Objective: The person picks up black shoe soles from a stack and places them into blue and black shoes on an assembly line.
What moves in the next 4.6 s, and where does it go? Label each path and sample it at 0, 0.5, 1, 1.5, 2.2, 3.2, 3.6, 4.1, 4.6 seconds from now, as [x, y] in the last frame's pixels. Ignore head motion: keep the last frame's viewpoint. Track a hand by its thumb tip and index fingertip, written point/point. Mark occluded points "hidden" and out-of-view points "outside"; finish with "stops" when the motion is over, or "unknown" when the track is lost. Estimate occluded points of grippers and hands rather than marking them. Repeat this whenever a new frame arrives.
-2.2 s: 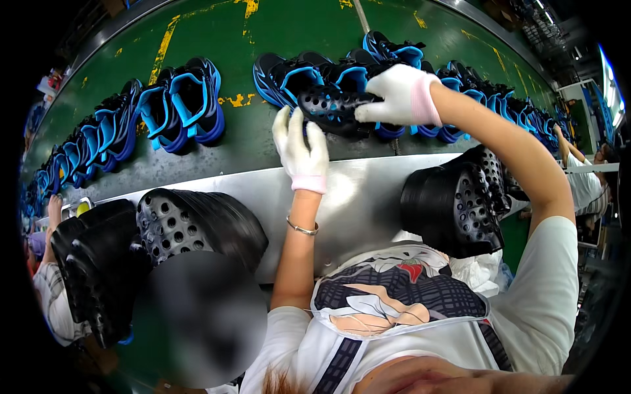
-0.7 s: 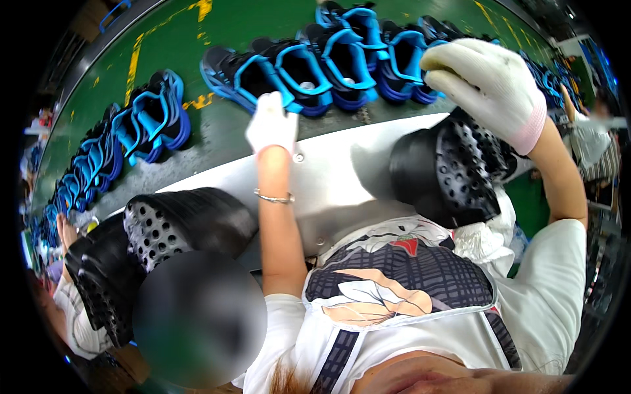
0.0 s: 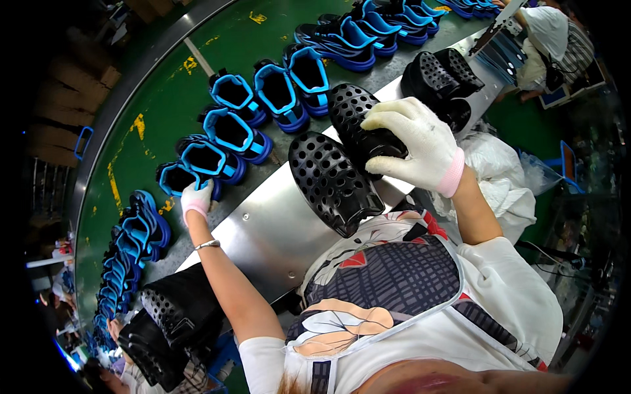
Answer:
blue and black shoe: [179, 180] [169, 180] [168, 199] stops
blue and black shoe: [210, 161] [210, 161] [198, 170] [188, 186] [187, 185] [184, 175] [188, 180] [220, 150] [214, 144]
blue and black shoe: [237, 134] [237, 134] [237, 134] [237, 134] [237, 134] [237, 134] [220, 150] [255, 128] [244, 121]
blue and black shoe: [237, 98] [237, 98] [237, 98] [237, 98] [237, 98] [220, 103] [217, 119] [249, 98] [237, 107]
black perforated sole insert: [361, 120] [358, 124] [344, 131] [326, 144] [338, 160] [354, 144] stops
left hand: [210, 178]/[210, 190] [194, 182]/[175, 173] [221, 175]/[208, 178] [214, 187]/[203, 188] [217, 186]/[209, 185] [232, 177]/[208, 163] [237, 174]/[217, 164] [271, 154]/[257, 150] [260, 142]/[245, 136]
right hand: [376, 161]/[374, 125] [366, 164]/[376, 128] [366, 167]/[382, 125] [372, 172]/[369, 130] [382, 173]/[374, 134] [253, 136]/[247, 120] [242, 142]/[238, 141] [291, 120]/[289, 117] outside

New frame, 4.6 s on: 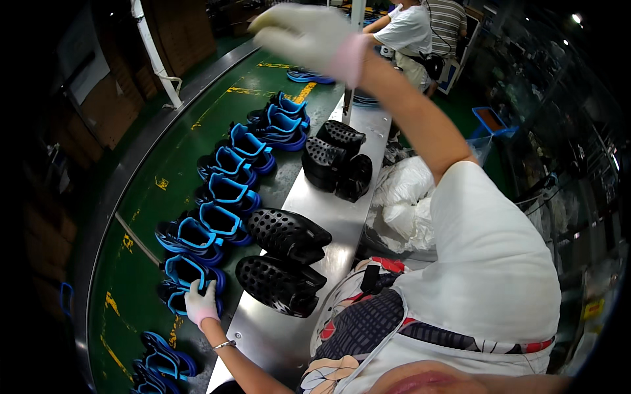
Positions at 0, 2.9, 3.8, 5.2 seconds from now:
blue and black shoe: [178, 298] [160, 378] [171, 350] [180, 334]
blue and black shoe: [192, 272] [173, 361] [177, 326] [183, 289]
blue and black shoe: [223, 222] [223, 222] [193, 277] [195, 297]
blue and black shoe: [228, 192] [228, 192] [190, 250] [198, 271]
black perforated sole insert: [275, 284] [275, 284] [275, 284] [248, 342]
left hand: [214, 284]/[200, 282] [176, 365]/[160, 363] [206, 334]/[194, 330] [202, 339]/[189, 334]

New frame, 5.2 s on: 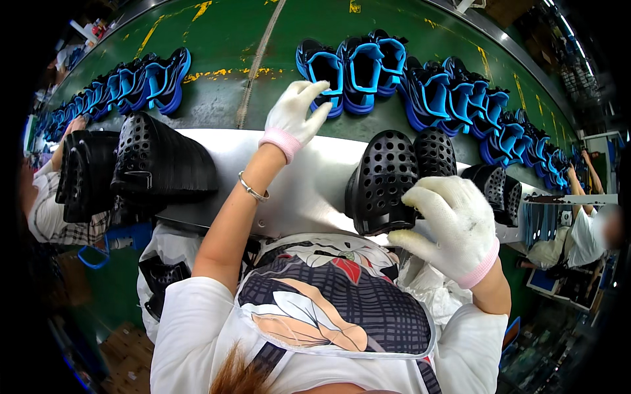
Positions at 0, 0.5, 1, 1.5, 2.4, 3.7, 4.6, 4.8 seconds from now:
blue and black shoe: [321, 75] [321, 75] [321, 75] [321, 75] [321, 75] [310, 70] [299, 59] [298, 56]
black perforated sole insert: [385, 180] [403, 183] [434, 141] [409, 189] [444, 104] [321, 75] hidden hidden
left hand: [328, 105]/[325, 86] [333, 122]/[332, 107] [333, 118]/[336, 97] [361, 147]/[360, 121] [356, 99]/[376, 83] [330, 108]/[325, 99] [321, 106]/[311, 107] [322, 105]/[313, 107]
right hand: [399, 234]/[411, 201] [419, 236]/[441, 201] [443, 216]/[478, 163] [467, 214]/[479, 189] [474, 158]/[486, 126] [326, 71]/[348, 73] [294, 85]/[291, 81] [295, 79]/[290, 75]

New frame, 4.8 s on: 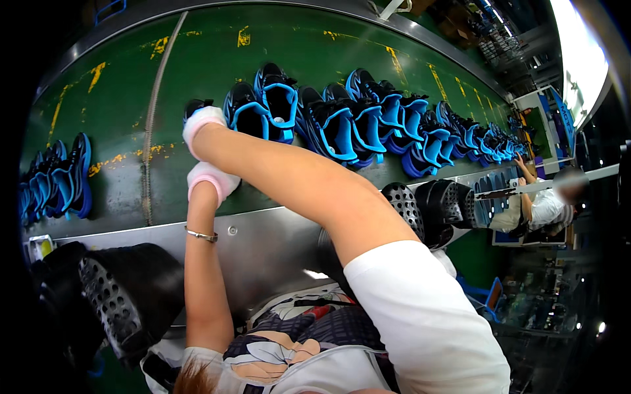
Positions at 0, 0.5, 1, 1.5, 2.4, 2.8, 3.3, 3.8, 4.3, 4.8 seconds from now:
blue and black shoe: [200, 118] [199, 143] [139, 154] stops
blue and black shoe: [246, 115] [246, 115] [246, 115] [246, 115] [246, 115] [238, 120] [228, 125] [223, 123] [217, 124] [204, 122]
black perforated sole insert: [344, 281] [344, 281] [344, 281] [396, 283] [250, 172] [256, 130] hidden hidden hidden hidden
left hand: [237, 170]/[228, 170] [220, 163]/[209, 164] [221, 153]/[210, 144] [270, 196]/[261, 181] [224, 156]/[243, 158] [261, 161]/[255, 154] [258, 167]/[256, 166] [259, 165]/[250, 168] [254, 157]/[246, 153] [232, 142]/[220, 126]
right hand: [203, 143]/[197, 138] [323, 187]/[328, 169] [409, 296]/[416, 273] [411, 305]/[424, 285] [277, 199]/[301, 174] [271, 137]/[292, 117] [240, 137]/[246, 132] [233, 138]/[238, 132] [223, 132]/[219, 125] [344, 143]/[337, 125]

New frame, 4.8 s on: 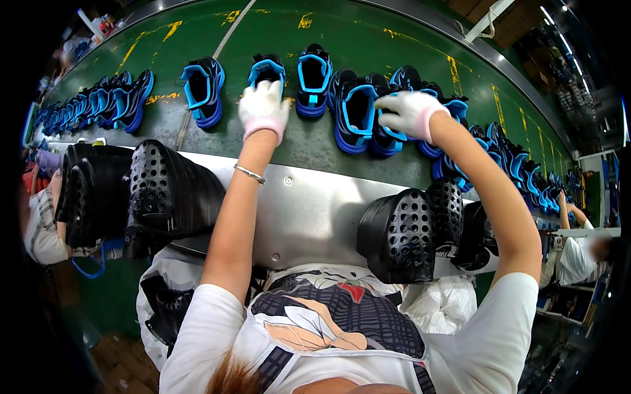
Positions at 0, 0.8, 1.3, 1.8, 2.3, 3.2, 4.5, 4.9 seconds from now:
blue and black shoe: [266, 81] [252, 88] stops
blue and black shoe: [314, 81] [331, 91] [326, 111] [333, 115] [333, 115] [333, 115] [305, 99] [288, 98]
blue and black shoe: [354, 111] [380, 116] stops
blue and black shoe: [387, 120] [418, 112] [374, 116] stops
black perforated sole insert: [447, 210] [447, 210] [447, 210] [447, 211] [378, 157] [335, 129] hidden hidden
left hand: [286, 103]/[279, 88] [344, 123]/[334, 125] [344, 139]/[327, 143] [340, 145]/[336, 119] [370, 137]/[423, 138] [321, 116]/[339, 111] [340, 141]/[327, 139] [305, 127]/[299, 118]
right hand: [381, 121]/[380, 108] [393, 140]/[397, 129] [479, 203]/[477, 195] [455, 239]/[469, 223] [430, 225]/[451, 193] [360, 152]/[368, 144] [309, 103]/[312, 99] [341, 134]/[339, 123]

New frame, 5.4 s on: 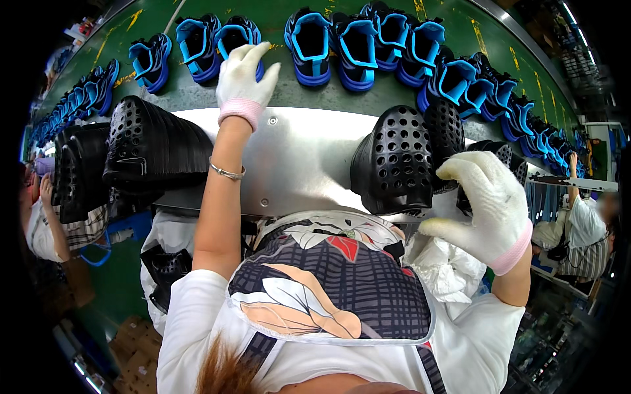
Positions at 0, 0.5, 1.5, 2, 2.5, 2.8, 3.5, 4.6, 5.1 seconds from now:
blue and black shoe: [238, 43] [214, 46] stops
blue and black shoe: [310, 46] [310, 46] [310, 46] [294, 35] [296, 41] [287, 35] [267, 36] [260, 43] [273, 35]
black perforated sole insert: [403, 158] [407, 163] [293, 69] [316, 38] hidden hidden hidden hidden hidden
black perforated sole insert: [447, 133] [447, 133] hidden hidden hidden hidden hidden [454, 138] [332, 82]
left hand: [274, 66]/[267, 46] [311, 77]/[299, 62] [245, 30]/[274, 40] [317, 72]/[310, 62] [322, 81]/[321, 80] [320, 72]/[314, 77] [287, 51]/[275, 61] [284, 75]/[276, 55] [265, 51]/[352, 54]
right hand: [431, 218]/[444, 173] [430, 216]/[443, 186] [299, 89]/[320, 67] [315, 40]/[335, 37] [304, 47]/[312, 45] [294, 44]/[303, 43] [469, 148]/[465, 122] [462, 170]/[473, 149] [384, 122]/[395, 87]

